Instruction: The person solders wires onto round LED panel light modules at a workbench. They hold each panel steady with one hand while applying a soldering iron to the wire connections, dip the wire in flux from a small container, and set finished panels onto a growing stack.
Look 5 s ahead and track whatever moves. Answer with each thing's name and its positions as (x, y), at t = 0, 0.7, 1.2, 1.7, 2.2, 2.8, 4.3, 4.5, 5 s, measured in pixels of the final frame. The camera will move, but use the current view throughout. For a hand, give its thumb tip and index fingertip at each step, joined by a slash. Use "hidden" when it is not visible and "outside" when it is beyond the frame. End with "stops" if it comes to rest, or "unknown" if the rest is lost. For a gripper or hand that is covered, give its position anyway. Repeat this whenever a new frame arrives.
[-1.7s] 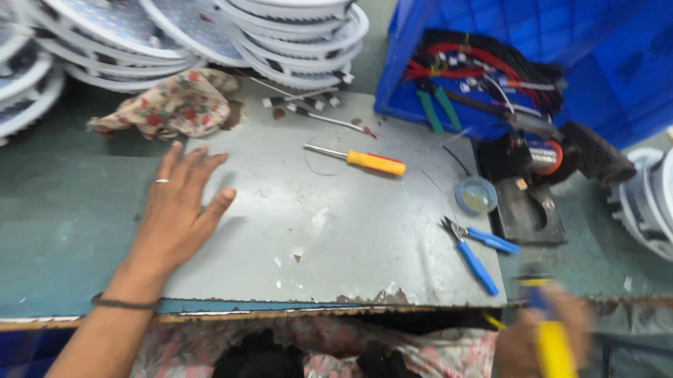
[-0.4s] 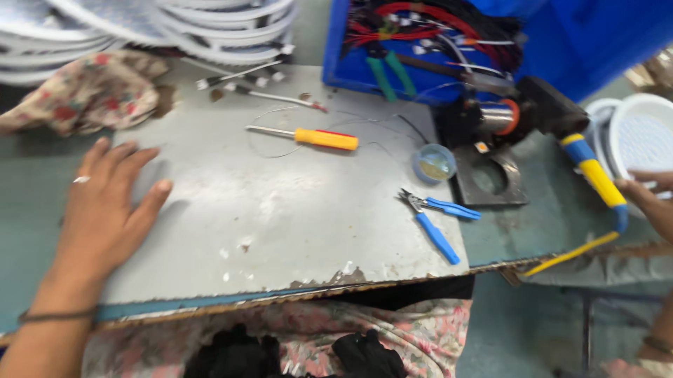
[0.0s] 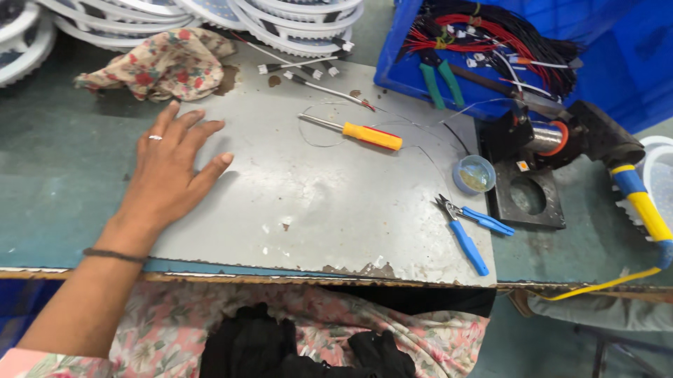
round white LED panel: (641, 170) (373, 99) (268, 69) (279, 73) (281, 82) (280, 85) (266, 69) (312, 74) (304, 105)
yellow and red screwdriver: (355, 131) (372, 125) (383, 122) (394, 148) (401, 138) (422, 133) (393, 125) stops
left hand: (226, 158)/(216, 124) (354, 130)/(361, 58) (264, 90)/(269, 65) (283, 116)/(283, 81) (298, 133)/(305, 105) (303, 138)/(309, 115) (286, 125)/(288, 105) (304, 145)/(322, 107) (310, 154)/(344, 127)

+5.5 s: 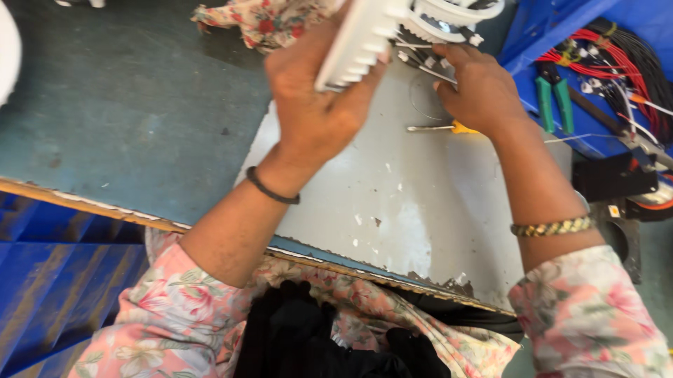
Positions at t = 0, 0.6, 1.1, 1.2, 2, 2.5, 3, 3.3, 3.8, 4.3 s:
round white LED panel: (363, 37) (449, 56) (388, 50) (373, 47) (471, 134) (456, 113) (444, 108) (447, 110) (448, 107) (470, 150)
short white connector wire: hidden hidden (441, 88) (478, 76) (509, 238) (530, 153) (488, 168) (488, 168) (492, 169) (473, 155)
left hand: (381, 49)/(373, 5) (404, 95)/(429, 50) (391, 74)/(390, 21) (392, 71)/(387, 36) (424, 187)/(432, 167) (418, 176)/(424, 157) (411, 175)/(414, 162) (412, 179)/(411, 175) (413, 177)/(414, 167) (425, 202)/(442, 173)
right hand: (443, 87)/(441, 53) (445, 83)/(455, 79) (439, 89)/(437, 81) (482, 81)/(488, 73) (491, 268)/(510, 229) (505, 166)/(501, 143) (463, 160)/(459, 163) (461, 160)/(460, 163) (460, 160)/(464, 159) (449, 175)/(451, 171)

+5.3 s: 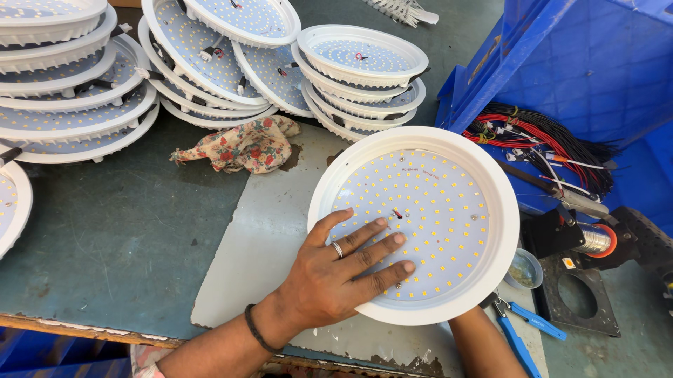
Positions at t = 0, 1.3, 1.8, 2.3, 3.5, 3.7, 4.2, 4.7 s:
round white LED panel: (413, 224) (209, 216) (239, 218) stops
round white LED panel: outside outside (660, 310) (587, 300) (426, 182) (432, 185) (442, 189) (481, 216)
yellow and red screwdriver: (432, 204) (432, 204) (432, 204) (432, 204) (483, 277) (477, 278) (494, 275) (467, 303)
short white connector wire: (397, 214) (316, 265) stops
small black rubber grommet: hidden hidden hidden hidden (424, 209) (426, 215) (435, 219) (447, 222)
left hand: (386, 278)/(409, 269) (197, 288)/(226, 246) (286, 312)/(311, 254) (509, 354)/(568, 295) (404, 235)/(403, 214) (403, 239)/(404, 224) (403, 256)/(404, 254) (420, 277)/(453, 257)
right hand: (413, 228)/(415, 215) outside unknown

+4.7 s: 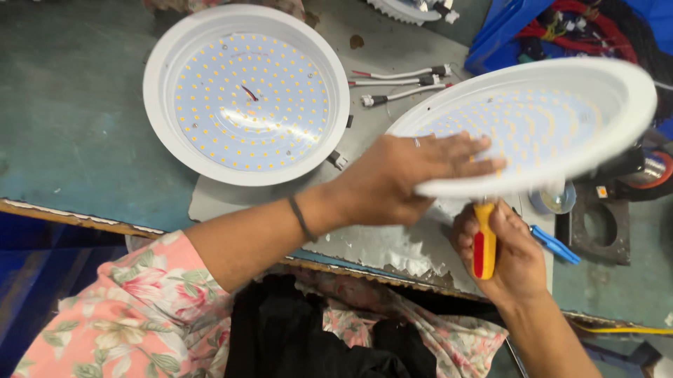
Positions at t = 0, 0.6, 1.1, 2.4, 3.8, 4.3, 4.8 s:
round white LED panel: (520, 128) (456, 52) (402, 42) (394, 65) (333, 44) (335, 55) (354, 53)
yellow and red screwdriver: (484, 218) (493, 207) (491, 188) hidden (467, 148) stops
small black rubber grommet: (487, 130) (491, 138) (453, 136) (439, 130) hidden hidden hidden
left hand: (445, 187)/(495, 167) (428, 109)/(442, 54) (409, 63)/(406, 44) (398, 74)/(398, 50) (348, 42)/(316, 12) (327, 36)/(295, 9) unknown
right hand: (503, 211)/(475, 197) (496, 209)/(475, 190) (482, 190)/(481, 161) (444, 127)/(446, 123) (523, 63)/(537, 68) (418, 104)/(411, 98) (422, 99)/(420, 96)

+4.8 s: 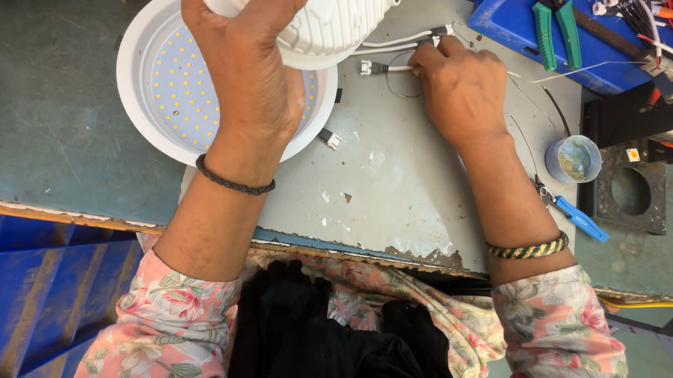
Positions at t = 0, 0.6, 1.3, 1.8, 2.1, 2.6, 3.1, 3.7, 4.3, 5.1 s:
round white LED panel: (345, 14) (374, 3) (418, 21) (411, 35) (410, 42) (407, 45) (479, 49) (492, 41) (486, 50) (493, 45)
short white connector wire: (405, 68) (512, 27) (492, 44) (508, 70) (519, 72) (518, 74) (482, 48) (456, 29) (454, 34) (473, 29)
small black rubber grommet: hidden outside (447, 30) (447, 35) (447, 38) (447, 42) hidden hidden hidden hidden
right hand: (424, 65)/(422, 62) (489, 43)/(504, 5) (468, 42)/(465, 50) (462, 52)/(467, 59) (460, 59)/(464, 60) (458, 55)/(463, 54) (471, 59)/(475, 49) (513, 56)/(471, 28) (503, 64)/(470, 39) (528, 43)/(516, 19)

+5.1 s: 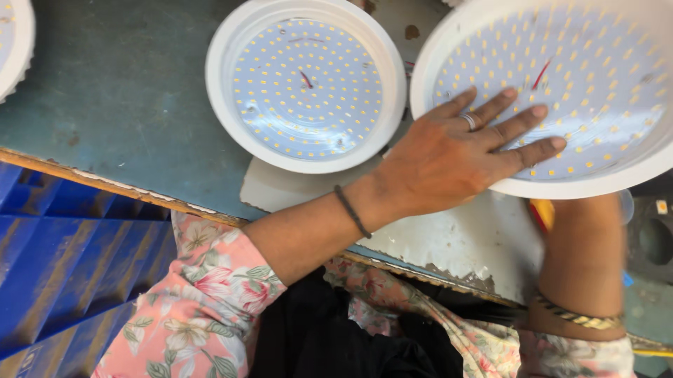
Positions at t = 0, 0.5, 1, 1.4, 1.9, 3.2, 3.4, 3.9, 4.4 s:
round white LED panel: (547, 89) (500, 140) (488, 125) (489, 122) (487, 124) (481, 127) (480, 131) (473, 144) (471, 151)
floral cloth rag: outside outside (425, 78) (491, 125) (484, 122) (581, 43) (523, 75) (498, 81) (498, 81)
short white connector wire: (540, 76) (493, 132) (483, 120) hidden hidden (482, 122) (482, 124) (476, 141) (477, 145)
left hand: (511, 164)/(559, 142) (484, 194)/(478, 198) (469, 180)/(467, 181) (463, 186)/(471, 190) (459, 185)/(463, 190) (444, 192)/(455, 188) (461, 223)/(448, 190) (466, 230)/(445, 192) (456, 184)/(466, 172)
right hand: (577, 91)/(566, 68) (466, 16)/outside unknown

